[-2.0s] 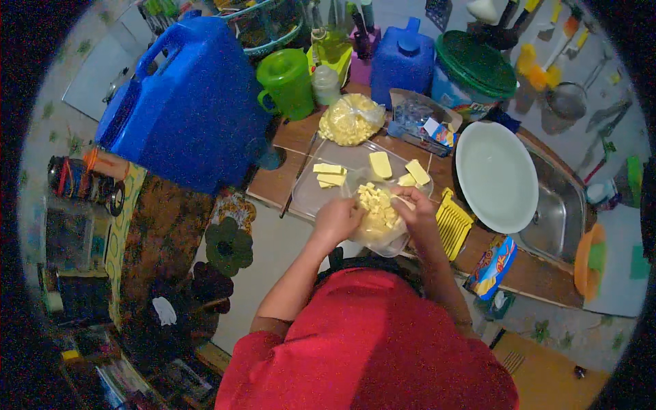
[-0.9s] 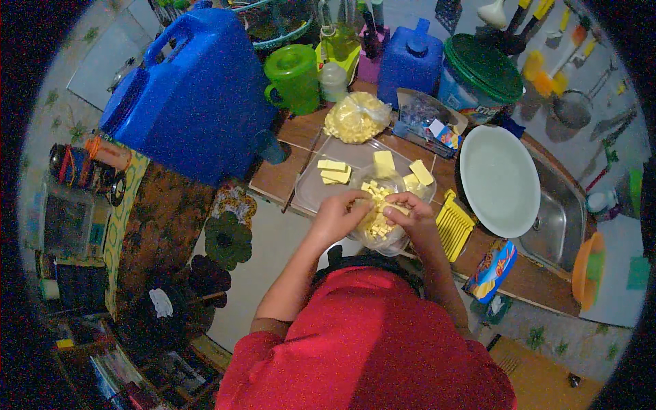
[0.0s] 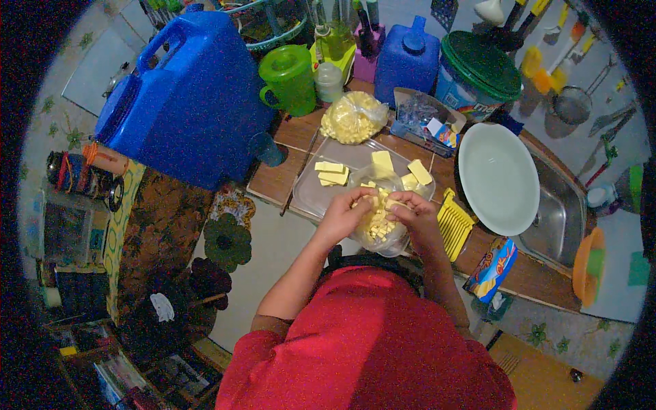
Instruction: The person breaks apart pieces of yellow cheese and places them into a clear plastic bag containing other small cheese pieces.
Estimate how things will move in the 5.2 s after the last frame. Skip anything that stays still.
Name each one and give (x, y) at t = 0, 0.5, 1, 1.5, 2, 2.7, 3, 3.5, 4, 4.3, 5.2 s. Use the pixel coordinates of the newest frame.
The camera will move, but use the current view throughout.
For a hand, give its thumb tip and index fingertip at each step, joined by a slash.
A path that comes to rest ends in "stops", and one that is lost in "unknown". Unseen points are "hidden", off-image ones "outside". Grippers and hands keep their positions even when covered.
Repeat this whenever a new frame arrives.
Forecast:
left hand: (373, 198)/(377, 198) (378, 200)/(378, 196) (376, 199)/(378, 199) (364, 215)/(356, 205) (375, 204)/(370, 201) (378, 206)/(379, 206) (376, 203)/(380, 206) (370, 196)/(369, 195) (370, 194)/(369, 195) (380, 203)/(379, 199) (379, 201)/(380, 195)

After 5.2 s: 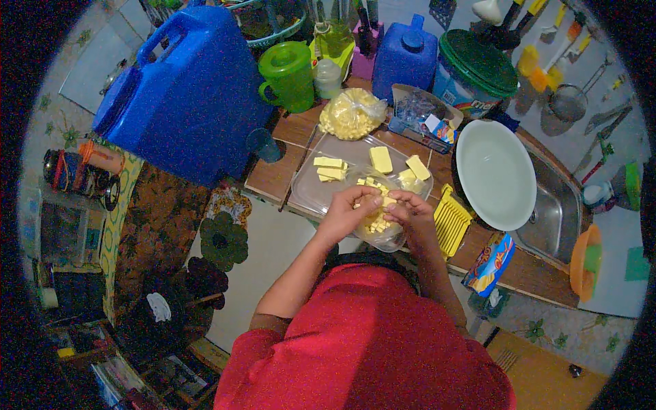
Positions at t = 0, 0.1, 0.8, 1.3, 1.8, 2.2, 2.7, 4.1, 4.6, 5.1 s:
yellow cheese slab: (328, 162) (328, 162) (328, 162) (328, 162) (328, 162) (328, 162) (328, 162) (342, 190) (374, 194) (369, 201)
left hand: (378, 196)/(378, 191) (380, 203)/(381, 198) (367, 200)/(372, 193) (380, 203)/(382, 198) (377, 200)/(381, 199) (366, 190)/(369, 187) (361, 224)/(350, 221) (337, 190)/(340, 188) (371, 212)/(364, 208) (369, 218)/(362, 220)
right hand: (395, 202)/(393, 191) (394, 204)/(392, 193) (396, 203)/(394, 191) (389, 209)/(392, 194) (392, 207)/(394, 195) (396, 202)/(398, 190) (400, 202)/(397, 191) (353, 191)/(347, 165) (380, 211)/(381, 173) (380, 216)/(377, 179)

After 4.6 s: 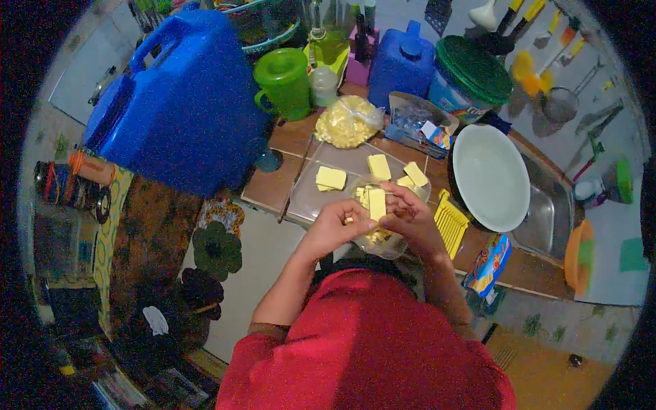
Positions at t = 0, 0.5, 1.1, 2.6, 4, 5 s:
right hand: (385, 221)/(384, 183) (384, 226)/(380, 188) (380, 228)/(375, 187) (380, 219)/(378, 194) (386, 213)/(382, 196) (392, 202)/(386, 186)

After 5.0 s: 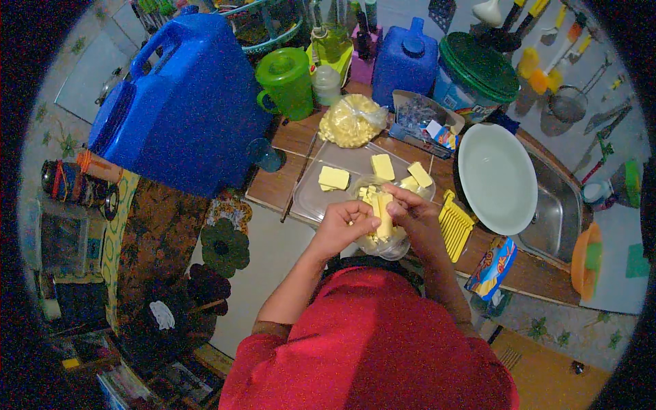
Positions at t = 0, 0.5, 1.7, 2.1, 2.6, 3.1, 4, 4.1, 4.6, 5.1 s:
yellow cheese slab: (381, 210) (376, 204) (312, 194) (315, 201) (360, 207) (407, 214) (409, 215) (410, 215) (409, 215) (405, 210)
yellow cheese stick: hidden (384, 202) (344, 173) (328, 171) (334, 173) stops
left hand: (379, 218)/(376, 218) (375, 216)/(372, 213) (321, 203)/(323, 201) (322, 210)/(326, 208) (370, 214)/(369, 207) (390, 216)/(388, 208) (394, 215)/(393, 212) (393, 216)/(390, 211) (387, 210)/(390, 208) (385, 206)/(388, 199)
right hand: (392, 204)/(387, 187) (386, 217)/(388, 181) (350, 177)/(347, 157) (338, 173)/(333, 163) (375, 195)/(373, 187) (403, 218)/(402, 202) (404, 221)/(401, 207) (404, 220)/(403, 206) (406, 218)/(401, 204) (401, 212)/(398, 195)

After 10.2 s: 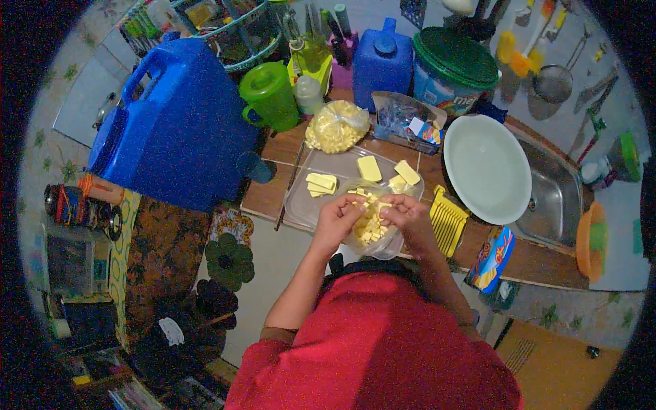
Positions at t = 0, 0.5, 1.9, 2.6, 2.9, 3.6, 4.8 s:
open clear plastic bag of cheese cubes: (370, 222) (370, 222) (370, 222) (370, 222) (370, 222) (358, 223) (363, 234)
yellow cheese stick: (321, 179) (321, 179) (321, 179) (321, 179) (321, 179) (321, 179) (342, 196)
left hand: (366, 205)/(367, 199) (371, 209)/(372, 204) (374, 213)/(374, 204) (364, 205)/(368, 200) (362, 204)/(363, 199) (333, 204)/(335, 202) (320, 204)/(323, 197)
right hand: (386, 208)/(383, 198) (385, 213)/(383, 201) (382, 213)/(386, 195) (387, 209)/(388, 192) (387, 210)/(390, 194) (381, 195)/(378, 186) (350, 186)/(335, 184)

